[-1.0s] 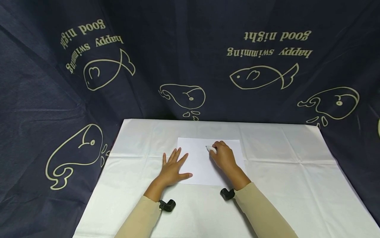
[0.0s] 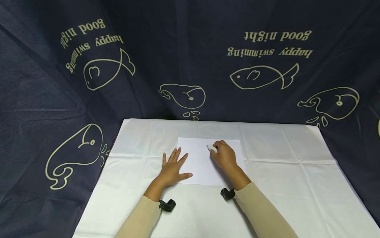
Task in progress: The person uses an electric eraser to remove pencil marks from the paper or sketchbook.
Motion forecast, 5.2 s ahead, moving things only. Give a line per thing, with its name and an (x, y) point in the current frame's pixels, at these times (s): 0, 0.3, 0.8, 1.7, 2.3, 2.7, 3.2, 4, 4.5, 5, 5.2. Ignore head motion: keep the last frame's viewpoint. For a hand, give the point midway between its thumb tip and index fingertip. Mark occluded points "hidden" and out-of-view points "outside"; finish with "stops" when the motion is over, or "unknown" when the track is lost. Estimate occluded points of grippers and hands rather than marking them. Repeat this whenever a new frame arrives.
right hand: (216, 149) (215, 150) (220, 148) stops

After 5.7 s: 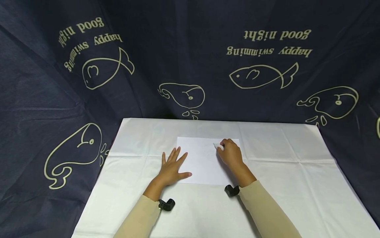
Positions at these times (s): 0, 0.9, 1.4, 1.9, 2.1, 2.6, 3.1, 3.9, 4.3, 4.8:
white electric eraser: (220, 146) (216, 147) (215, 147) (213, 148) (214, 147) (214, 147) (213, 148) stops
right hand: (223, 147) (219, 147) (218, 147) (217, 148) (217, 148) (217, 148) (216, 148) stops

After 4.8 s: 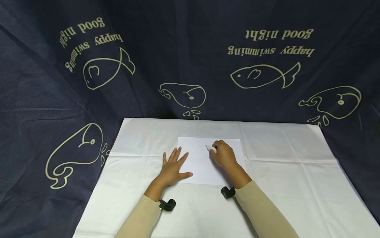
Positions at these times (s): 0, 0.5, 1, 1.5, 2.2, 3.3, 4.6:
white electric eraser: (212, 148) (211, 149) (212, 149) (212, 149) (210, 150) (210, 150) (223, 153)
right hand: (215, 149) (214, 150) (216, 149) (215, 149) (214, 150) (213, 150) (225, 154)

